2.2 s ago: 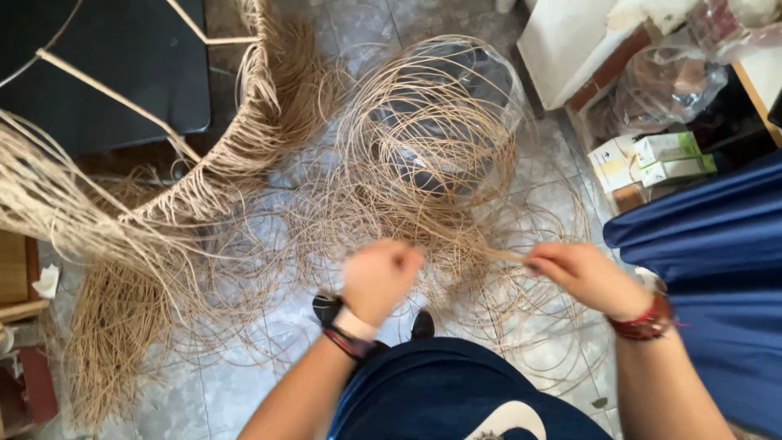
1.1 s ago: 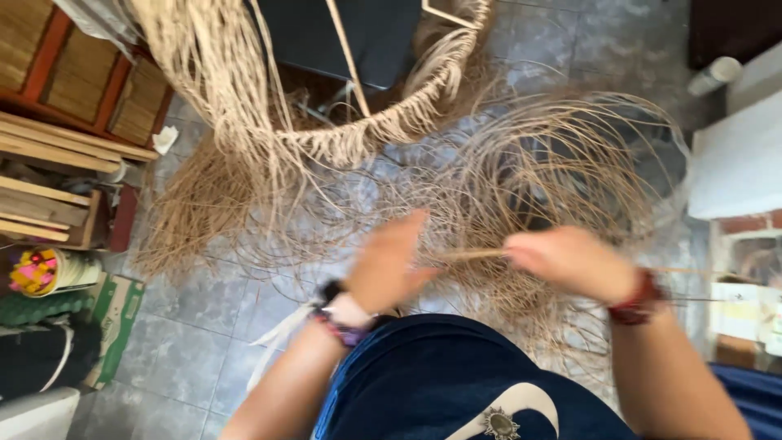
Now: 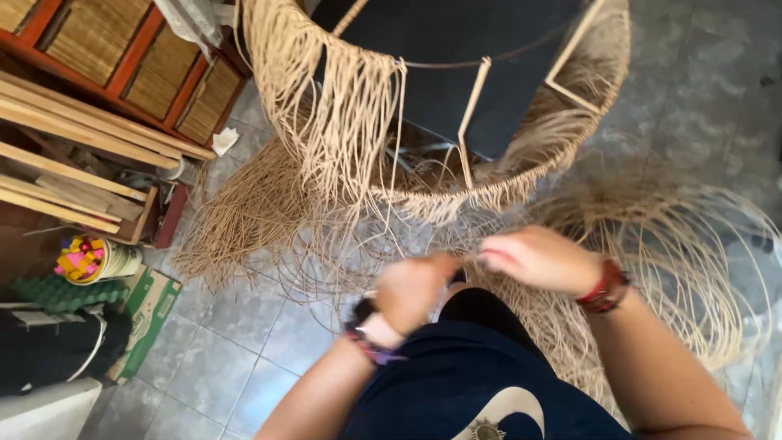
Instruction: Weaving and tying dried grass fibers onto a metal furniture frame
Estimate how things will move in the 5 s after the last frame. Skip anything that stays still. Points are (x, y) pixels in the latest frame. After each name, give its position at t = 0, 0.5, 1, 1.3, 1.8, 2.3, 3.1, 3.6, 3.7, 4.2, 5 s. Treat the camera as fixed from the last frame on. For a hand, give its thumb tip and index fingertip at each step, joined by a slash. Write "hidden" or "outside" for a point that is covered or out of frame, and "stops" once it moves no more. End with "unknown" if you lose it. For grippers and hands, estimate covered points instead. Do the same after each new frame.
long tan dried grass strand: (468, 258) (458, 194) (433, 167) (477, 155) (430, 84) (472, 117) (469, 121) (462, 142) (460, 145) (461, 137) (457, 135)
left hand: (447, 266)/(438, 275) (442, 210)/(438, 204) (373, 190)/(376, 187) (390, 184)/(392, 176) (436, 128)/(429, 85) (480, 157)/(481, 161) (482, 154)/(483, 161) (492, 199)/(494, 213) (481, 180)/(488, 190) (490, 184)/(491, 195) (482, 188)/(483, 198)
right hand: (490, 260)/(477, 253) (486, 195)/(466, 194) (505, 148)/(493, 154) (520, 140)/(498, 141) (451, 78)/(450, 77) (486, 141)/(474, 139) (479, 125)/(478, 130) (465, 123)/(466, 130) (463, 124)/(463, 131) stops

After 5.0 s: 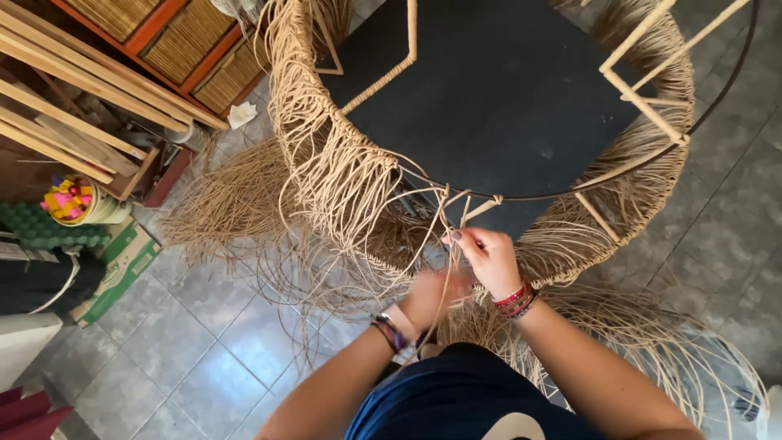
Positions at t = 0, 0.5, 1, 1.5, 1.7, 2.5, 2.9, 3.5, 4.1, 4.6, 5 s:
long tan dried grass strand: (450, 237) (449, 234) (453, 235) (451, 234) (448, 232) (463, 210) (462, 198) (457, 206) (438, 216) (381, 207) (362, 219)
left hand: (461, 297)/(459, 307) (467, 308)/(464, 314) (465, 316)/(464, 322) (468, 294)/(453, 313) (452, 289)/(448, 295) (450, 180)/(457, 183) (448, 140)/(459, 146) (431, 197)/(442, 181) (441, 256)/(446, 257) (335, 266)/(343, 242) (311, 294)/(304, 293)
right hand: (452, 233)/(449, 241) (455, 232)/(453, 248) (456, 234)/(455, 244) (453, 230)/(451, 239) (454, 232)/(450, 238) (478, 232)/(466, 229) (469, 260)/(457, 262) (452, 288)/(440, 290) (453, 203)/(454, 202) (416, 176)/(417, 169) (453, 296)/(462, 268)

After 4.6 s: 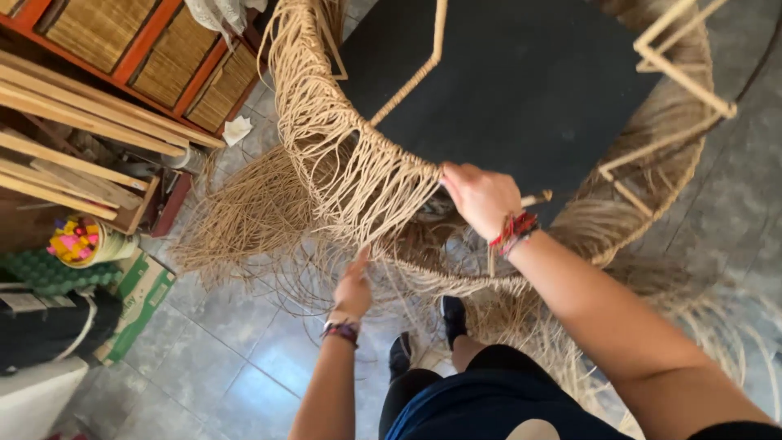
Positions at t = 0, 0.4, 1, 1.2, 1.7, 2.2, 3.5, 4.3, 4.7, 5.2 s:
long tan dried grass strand: (406, 215) (381, 226) hidden hidden hidden hidden hidden hidden hidden hidden
left hand: (363, 278)/(367, 253) (342, 309)/(334, 308) outside outside outside outside outside outside outside outside
right hand: (445, 182)/(445, 175) (498, 300)/(506, 271) outside outside (607, 402)/(594, 390) outside outside outside outside outside

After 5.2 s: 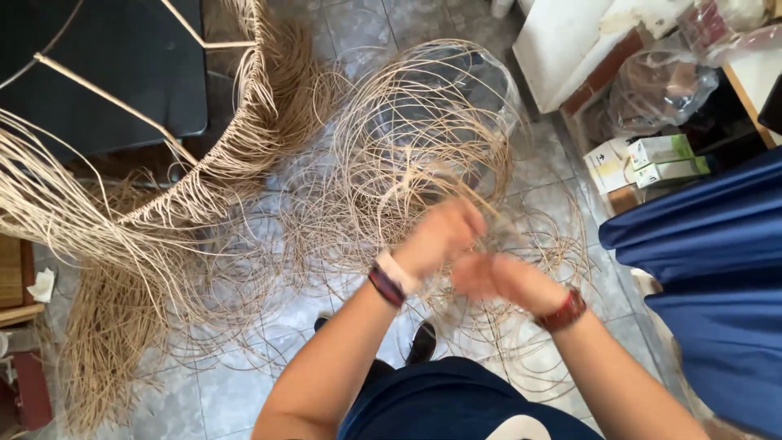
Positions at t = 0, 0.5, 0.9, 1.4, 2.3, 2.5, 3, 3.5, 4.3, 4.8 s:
long tan dried grass strand: (464, 196) (454, 203) (444, 187) (450, 214) (436, 197) (453, 204) (479, 206) (473, 238) (442, 255) (369, 251)
left hand: (461, 218)/(473, 230) (446, 244)/(464, 246) (445, 187)/(455, 179) (461, 211)/(468, 197) (469, 200)/(478, 203) (429, 190)/(438, 194) (485, 210)/(511, 209) (429, 186)/(450, 206) (320, 293)/(325, 286) (300, 296)/(295, 304)
right hand: (485, 252)/(466, 278) (489, 211)/(478, 219) (473, 265)/(464, 274) (470, 246)/(462, 259) (479, 233)/(469, 248) (504, 262)/(493, 265) (500, 254)/(487, 252) (520, 270)/(503, 269) (564, 251)/(568, 259) (443, 233)/(444, 232)

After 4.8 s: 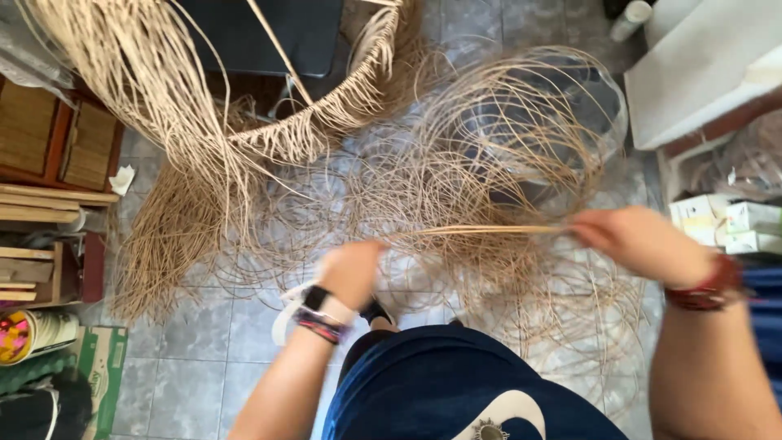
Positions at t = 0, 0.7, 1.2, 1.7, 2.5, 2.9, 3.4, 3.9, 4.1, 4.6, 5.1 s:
long tan dried grass strand: (477, 230) (359, 196) (301, 177) (265, 108) outside (247, 28) (250, 16) (248, 21) (251, 16) (257, 16) (258, 46)
left hand: (391, 254)/(383, 260) (348, 221)/(342, 188) (300, 195)/(294, 162) (256, 118)/(258, 110) (199, 32)/(203, 14) (263, 51)/(255, 53) (246, 16)/(251, 14) (249, 32)/(244, 23) (246, 21)/(248, 14) (250, 10)/(237, 5) (276, 66)/(278, 79)
right hand: (569, 232)/(563, 232) (370, 199)/(375, 203) (308, 179)/(312, 183) (277, 99)/(273, 111) outside (240, 13)/(234, 3) (276, 40)/(277, 41) (266, 32)/(271, 37) (270, 28)/(273, 33) (266, 12)/(263, 15) (259, 42)/(262, 44)

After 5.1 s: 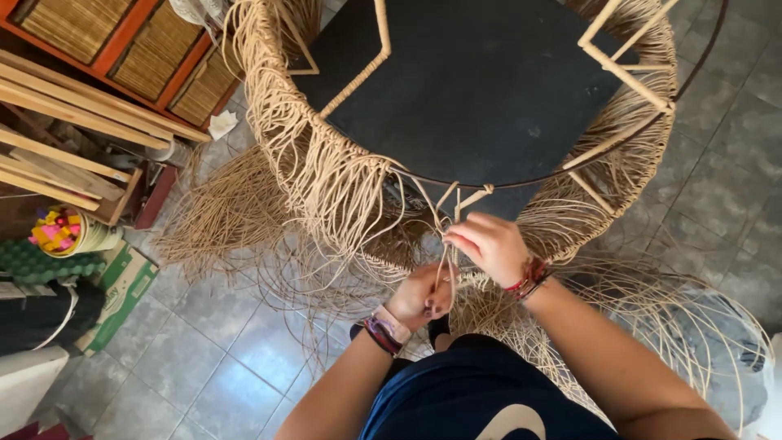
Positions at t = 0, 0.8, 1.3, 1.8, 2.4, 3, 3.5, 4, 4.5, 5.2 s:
long tan dried grass strand: (445, 232) (441, 231) (439, 229) (439, 228) (435, 225) (436, 226) (437, 228) (443, 213) (442, 191) (444, 202)
left hand: (452, 268)/(445, 284) (458, 300)/(459, 306) (448, 280)/(454, 284) (455, 286)/(454, 288) (424, 249)/(449, 250) (446, 270)/(459, 267) (439, 300)/(431, 301) (442, 224)/(441, 219) (433, 151)/(436, 154) (414, 188)/(425, 175)
right hand: (450, 232)/(451, 232) (445, 227)/(442, 231) (445, 224)/(441, 228) (442, 225)/(438, 227) (441, 225)/(436, 227) (443, 229)/(437, 230) (440, 229)/(435, 230) (449, 229)/(438, 229) (455, 239)/(439, 236) (443, 277)/(434, 284)

